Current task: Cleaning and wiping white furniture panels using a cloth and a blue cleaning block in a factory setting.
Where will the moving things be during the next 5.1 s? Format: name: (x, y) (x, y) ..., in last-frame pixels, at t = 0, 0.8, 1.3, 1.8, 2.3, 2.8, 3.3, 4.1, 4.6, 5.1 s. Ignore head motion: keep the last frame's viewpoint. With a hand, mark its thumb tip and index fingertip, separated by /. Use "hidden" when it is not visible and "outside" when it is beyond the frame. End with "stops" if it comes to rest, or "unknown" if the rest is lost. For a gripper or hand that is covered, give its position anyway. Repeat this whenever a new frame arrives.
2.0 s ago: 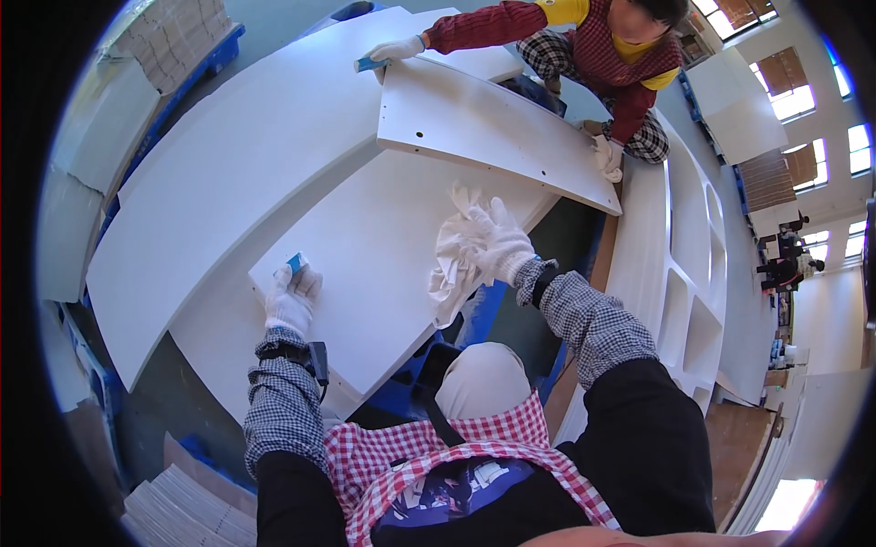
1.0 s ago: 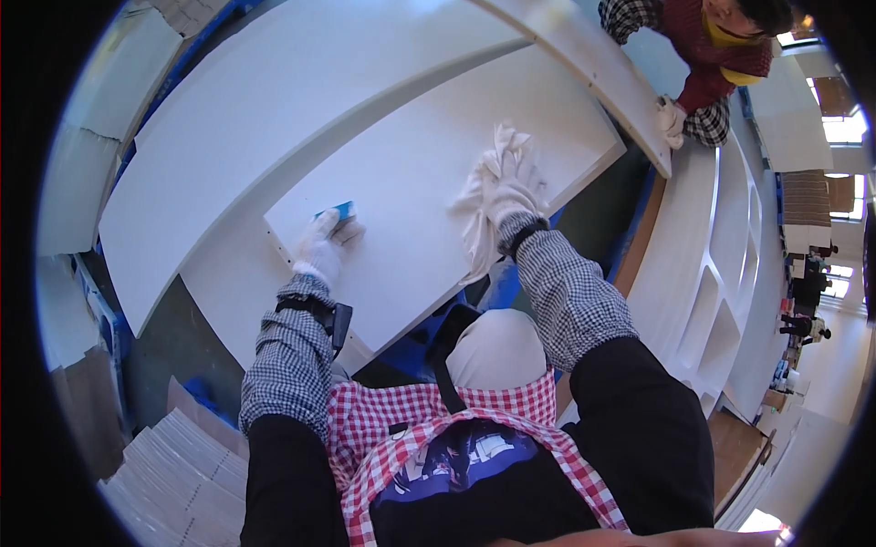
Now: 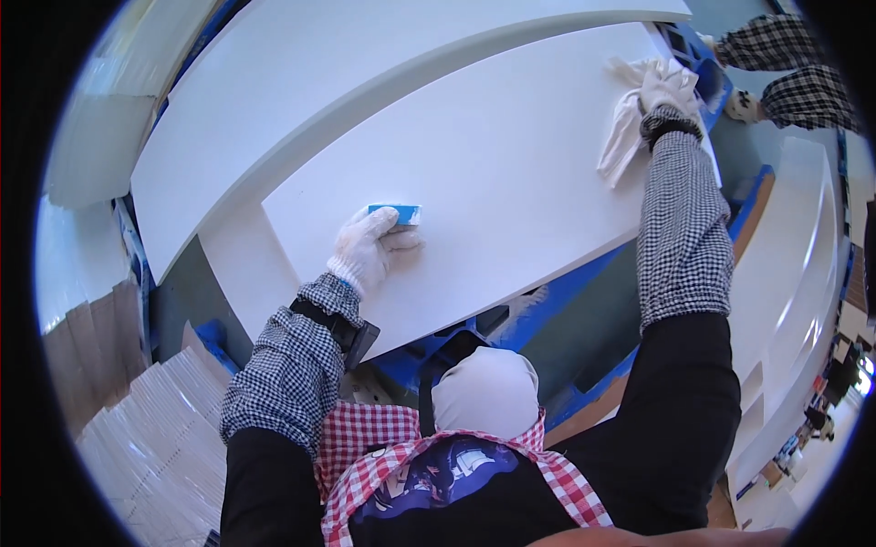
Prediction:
white cloth: (632, 116) (623, 91) (583, 135) (494, 207) (299, 235) (516, 156) (375, 317) (379, 234) (379, 285) (367, 298)
blue cleaning block: (397, 215) (382, 219) (389, 205) (251, 330) (237, 359) hidden hidden (268, 309) (273, 244) (278, 195)
left hand: (388, 210)/(398, 208) (373, 210)/(382, 212) (380, 200)/(391, 201) (242, 346)/(257, 333) (228, 373)/(243, 354) (203, 361)/(210, 337) (202, 365)/(213, 345) (263, 313)/(270, 306) (273, 258)/(280, 241) (269, 196)/(280, 189)
right hand: (656, 61)/(684, 70) (645, 66)/(662, 56) (552, 118)/(609, 94) (480, 136)/(502, 94) (304, 267)/(282, 231) (475, 149)/(495, 130) (401, 333)/(365, 323) (396, 256)/(378, 219) (410, 308)/(378, 273) (396, 333)/(366, 293)

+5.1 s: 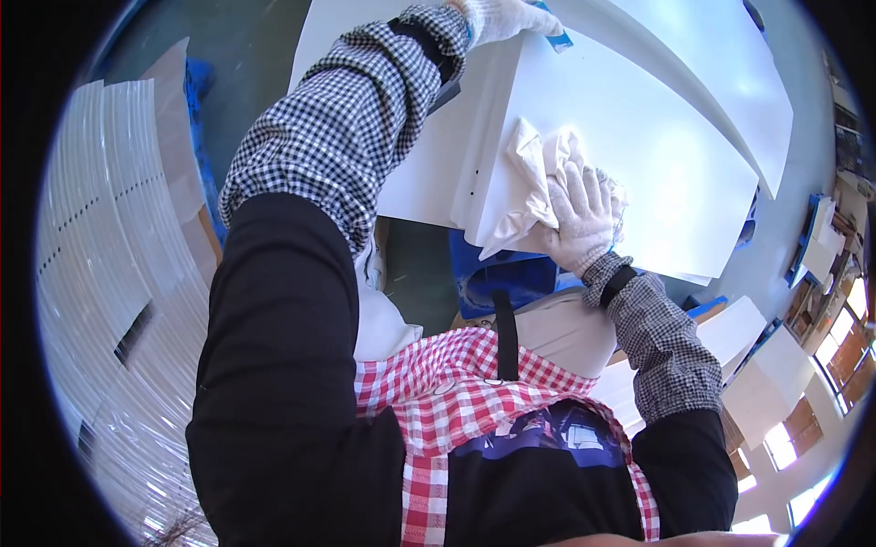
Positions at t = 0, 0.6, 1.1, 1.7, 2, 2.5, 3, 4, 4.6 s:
white cloth: (542, 181) (537, 179) (528, 184) (587, 171) (666, 200) (696, 219) (737, 161) (691, 263) (655, 139)
blue cleaning block: (554, 36) (492, 96) (442, 153) (436, 104) (542, 124) (569, 158) (575, 166) (557, 144) (348, 74)
white grooved furniture panel: (630, 161) (625, 147) (627, 152) (582, 125) stops
left hand: (553, 30)/(552, 30) (444, 47)/(452, 47) (445, 167)/(446, 147) (435, 98)/(457, 63) (554, 108)/(557, 102) (591, 123)/(585, 142) (596, 133)/(590, 154) (577, 108)/(575, 127) (397, 10)/(394, 17)
right hand: (551, 225)/(553, 179) (543, 220)/(550, 175) (537, 224)/(544, 178) (575, 198)/(596, 150) (679, 206)/(694, 209) (722, 191)/(738, 196) (753, 151)/(759, 161) (712, 266)/(707, 250) (625, 159)/(654, 137)

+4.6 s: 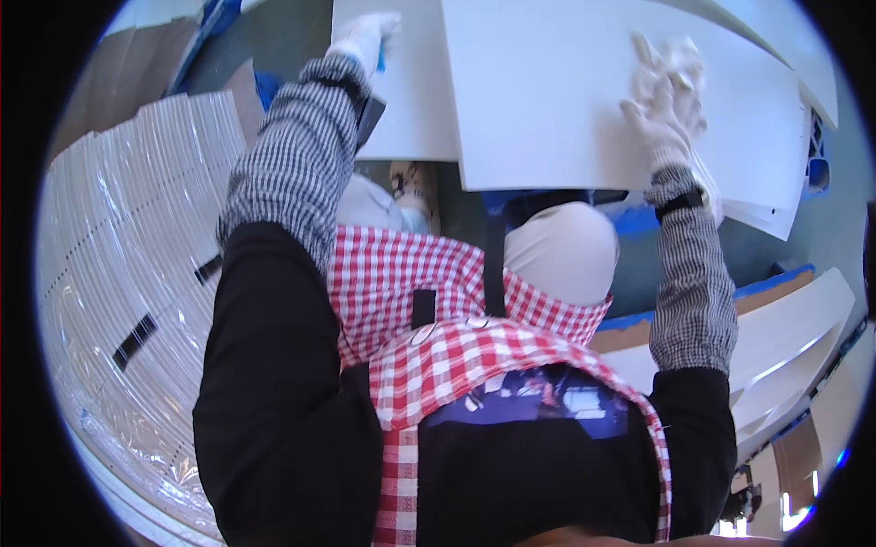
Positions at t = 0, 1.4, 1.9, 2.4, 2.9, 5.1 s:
white cloth: (671, 85) (683, 137) (682, 104) (757, 179) (764, 295) (824, 160)
blue cleaning block: (382, 57) hidden hidden (360, 3) hidden hidden
white grooved furniture panel: (623, 103) (658, 83) (671, 40) (675, 72) (672, 194) (674, 99)
left hand: (404, 13)/(407, 18) outside outside (416, 13)/outside (438, 217)/(483, 191) (481, 77)/(459, 102)
right hand: (644, 109)/(672, 84) (664, 165)/(674, 143) (659, 114)/(671, 100) (809, 168)/(808, 157) (833, 278)/(819, 264) unknown

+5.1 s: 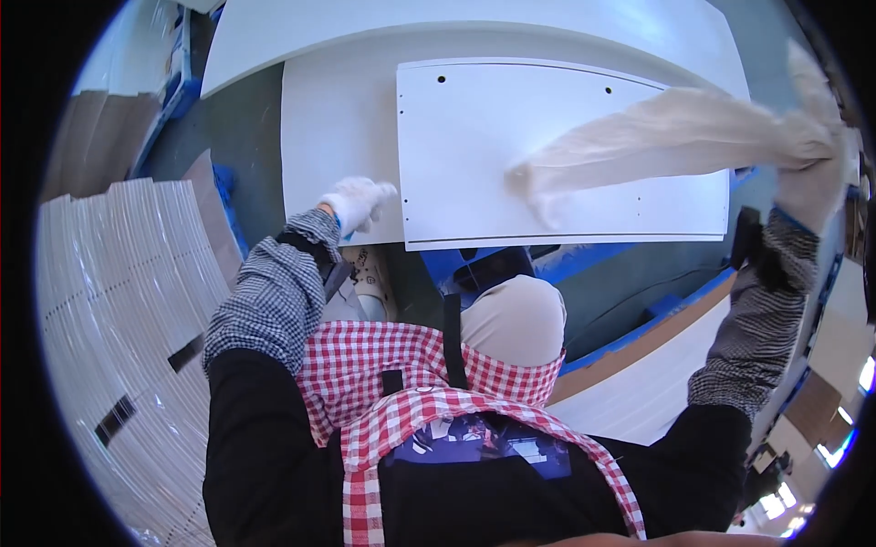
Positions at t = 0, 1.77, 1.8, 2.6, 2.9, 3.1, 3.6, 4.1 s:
white cloth: (677, 137) (634, 184) (645, 193) (671, 190) (684, 150) (616, 88) (563, 139) (582, 127)
blue cleaning block: hidden (361, 155) (379, 157) (478, 154) (504, 166) (495, 167) (496, 156) (564, 156)
left hand: (392, 186)/(377, 212) (344, 146)/(364, 148) (358, 148)/(382, 155) (473, 166)/(477, 140) (497, 176)/(505, 148) (489, 178)/(496, 149) (494, 172)/(495, 141) (566, 177)/(568, 135)
right hand: (825, 123)/(805, 94) (622, 193)/(643, 179) (648, 180)/(673, 180) (698, 169)/(711, 182) (699, 130)/(712, 131) (622, 121)/(639, 98) (562, 187)/(572, 143) (582, 156)/(552, 145)

